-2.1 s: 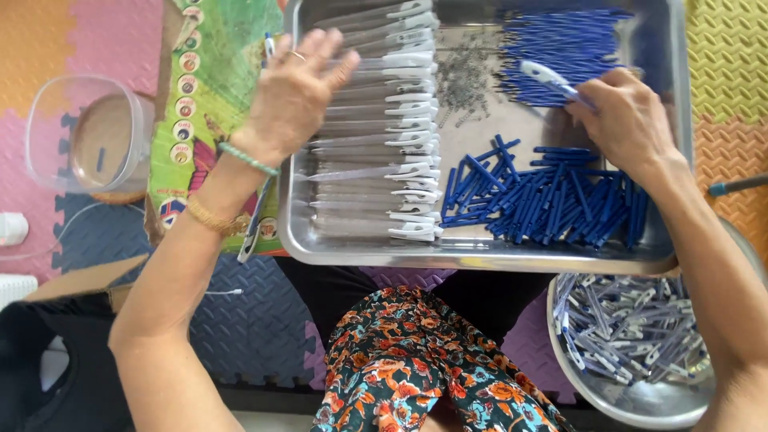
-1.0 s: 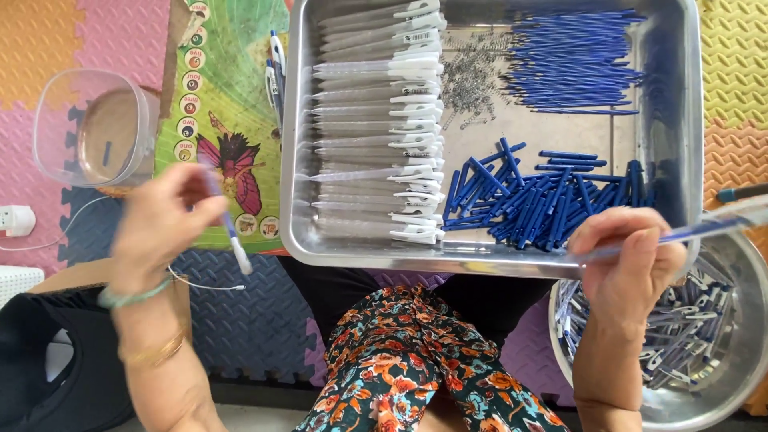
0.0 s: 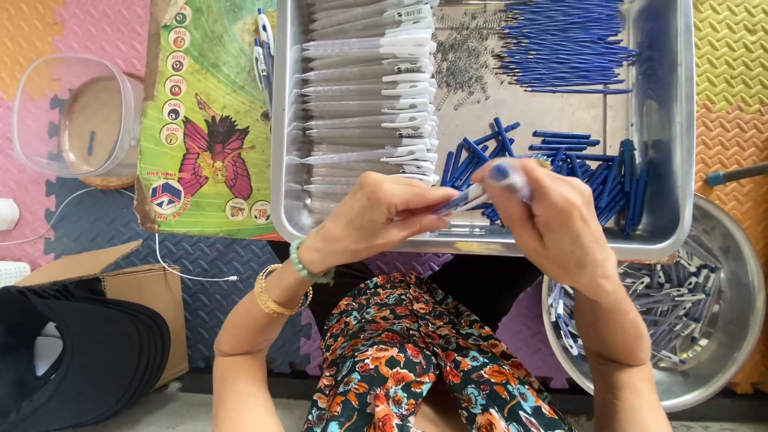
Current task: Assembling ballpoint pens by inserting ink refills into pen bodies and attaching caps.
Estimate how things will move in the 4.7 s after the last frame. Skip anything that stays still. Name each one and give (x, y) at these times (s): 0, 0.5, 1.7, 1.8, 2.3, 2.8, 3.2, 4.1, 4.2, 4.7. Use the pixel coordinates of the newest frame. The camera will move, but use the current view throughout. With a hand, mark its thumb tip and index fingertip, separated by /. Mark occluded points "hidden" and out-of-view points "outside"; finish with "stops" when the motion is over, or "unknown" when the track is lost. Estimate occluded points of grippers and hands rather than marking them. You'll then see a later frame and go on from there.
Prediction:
blue and white ballpoint pen: (506, 180) (598, 201) (598, 212) (596, 212) (595, 213) (632, 196) (622, 201) (586, 200) stops
clear pen with white clip: (458, 202) (448, 190) (454, 194) (454, 194) (455, 193) (439, 187) (424, 179) (447, 176) (452, 179) (454, 184)
left hand: (439, 228)/(458, 191) (445, 204)/(464, 168) (451, 210)/(470, 169) (451, 211)/(469, 169) (451, 207)/(470, 168) (435, 176)/(462, 169) (419, 158)/(449, 160) (438, 180)/(463, 156) (445, 182)/(465, 154) (451, 193)/(461, 151)
right hand: (496, 187)/(484, 168) (499, 188)/(513, 184) (492, 184)/(513, 186) (490, 186)/(513, 188) (488, 187)/(510, 190) (556, 179)/(549, 186) (529, 187)/(527, 189) (489, 173)/(499, 166) stops

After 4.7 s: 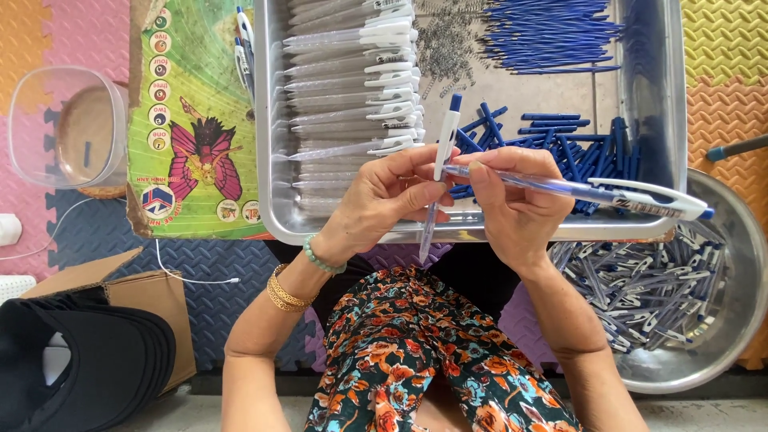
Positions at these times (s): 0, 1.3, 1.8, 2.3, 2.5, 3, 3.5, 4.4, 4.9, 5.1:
blue and white ballpoint pen: (576, 191) (533, 77) (647, 51) (502, 134) (564, 66) (640, 30) (643, 71) (657, 259) (652, 267) (650, 270)
clear pen with white clip: (439, 178) (447, 223) (425, 256) (424, 236) (412, 221) (391, 41) (414, 31) hidden hidden hidden
blue pen plunger tube: hidden (484, 151) (563, 102) hidden hidden hidden hidden hidden hidden hidden
thin blue ink refill: hidden hidden (469, 184) (486, 162) (493, 153) (542, 38) hidden hidden hidden hidden
left hand: (439, 187)/(447, 144) (445, 236)/(475, 161) (429, 258)/(468, 176) (433, 236)/(469, 170) (421, 222)/(456, 178) (416, 38)/(436, 29) (430, 23)/(439, 15) (294, 47)/(310, 17) (241, 89)/(233, 67) (236, 93)/(229, 64)
right hand: (475, 168)/(488, 161) (496, 148)/(483, 146) (594, 67)/(592, 85) (487, 170)/(483, 159) (528, 121)/(527, 128) outside/(594, 24) outside/(611, 13) (607, 319)/(544, 320) unknown

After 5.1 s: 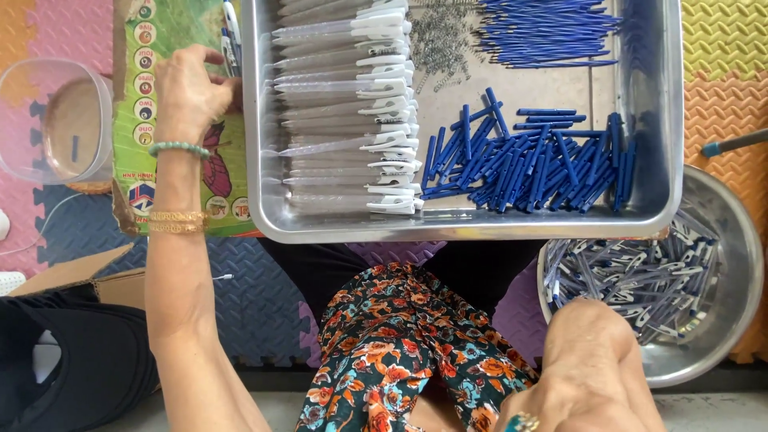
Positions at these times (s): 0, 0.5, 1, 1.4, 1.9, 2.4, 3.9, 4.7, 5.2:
blue and white ballpoint pen: (665, 285) (660, 294) (596, 195) (559, 183) (542, 176) (551, 182) (528, 116) (539, 89) (619, 61)
clear pen with white clip: (229, 58) (226, 57) (209, 87) (280, 155) (394, 180) (405, 178) (395, 235) (409, 80) (381, 72)
blue pen plunger tube: hidden hidden hidden hidden hidden hidden (505, 162) (519, 83) (519, 83)
thin blue ink refill: hidden hidden hidden hidden hidden hidden hidden (492, 122) (521, 81)
left hand: (230, 89)/(221, 58) (233, 89)/(227, 72) (231, 91)/(229, 68) (324, 165)/(330, 103) (399, 192)/(419, 149) (411, 189)/(421, 142) (402, 236)/(444, 165) (439, 86)/(435, 98) (378, 70)/(397, 69)

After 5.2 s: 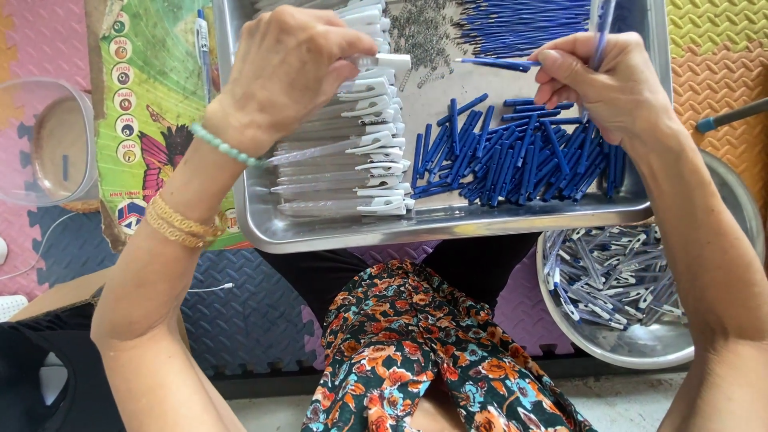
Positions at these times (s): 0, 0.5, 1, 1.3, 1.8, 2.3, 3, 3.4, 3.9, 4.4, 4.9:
blue and white ballpoint pen: (601, 34) (579, 16) (550, 35) (540, 66) (585, 96) (632, 164) (533, 167) (527, 171) (535, 166) (538, 228) (513, 63)
clear pen with white clip: (204, 62) (204, 62) (204, 62) (204, 62) (202, 57) (177, 105) (374, 173) (380, 175) (390, 176) (397, 179) (417, 222)
left hand: (353, 60)/(372, 56) (393, 13)/(387, 41) (335, 57)/(343, 43) (322, 56)/(331, 27) (223, 85)/(204, 68) (200, 95)/(187, 67) (389, 189)/(408, 135) (395, 185)/(405, 133) (402, 186)/(410, 137) (407, 185)/(417, 137) (417, 234)/(446, 159)
right hand: (542, 61)/(536, 59) (563, 37)/(562, 28) (585, 55)/(560, 8) (564, 68)/(542, 29) (575, 102)/(568, 58) (589, 118)/(555, 151) (424, 162)/(446, 153) (420, 165)/(440, 158) (428, 156)/(445, 158) (437, 179)/(446, 186) (465, 113)/(473, 141)

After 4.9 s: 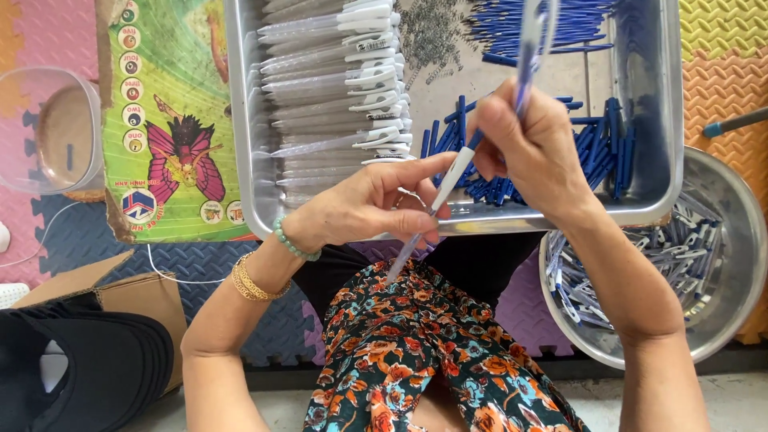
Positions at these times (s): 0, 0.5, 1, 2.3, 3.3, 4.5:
blue and white ballpoint pen: (529, 58) (611, 50) (524, 48) hidden (651, 89) (639, 97)
clear pen with white clip: (430, 214) (390, 239) (396, 205) (357, 11) hidden hidden
blue pen plunger tube: (478, 136) (551, 110) hidden hidden hidden hidden
thin blue ink refill: hidden (455, 143) (471, 120) (532, 18) hidden hidden
left hand: (426, 228)/(457, 155) (392, 241)/(435, 165) (397, 204)/(449, 136) (362, 2)/outside (236, 132)/(217, 73) (238, 72)/(246, 32)
right hand: (479, 108)/(485, 136) (565, 77)/(560, 94) (493, 90)/(469, 87) outside (603, 98)/(601, 79) (592, 109)/(586, 93)

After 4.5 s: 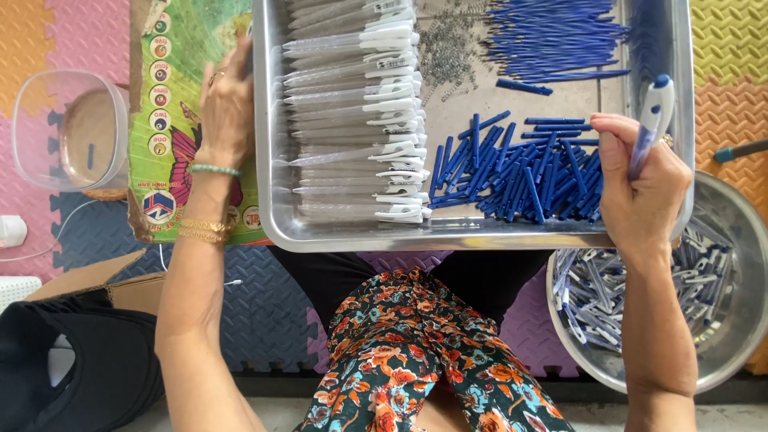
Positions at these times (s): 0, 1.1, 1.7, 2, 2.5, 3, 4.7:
blue and white ballpoint pen: (648, 126) (666, 142) (592, 152) (568, 163) (556, 164) (489, 258) (558, 57)
clear pen with white clip: hidden (212, 86) (402, 147) (422, 162) (425, 170) (430, 174) (428, 184)
left hand: (265, 85)/(277, 49) (198, 101)/(200, 93) (401, 173)/(416, 136) (419, 186)/(434, 139) (424, 195)/(439, 145) (431, 186)/(436, 144) (433, 183)/(483, 118)
right hand: (602, 135)/(597, 120) (625, 137)/(579, 154) (480, 165)/(491, 145) (462, 164)/(486, 149) (454, 168)/(475, 154) (434, 195)/(435, 188) (518, 89)/(513, 100)

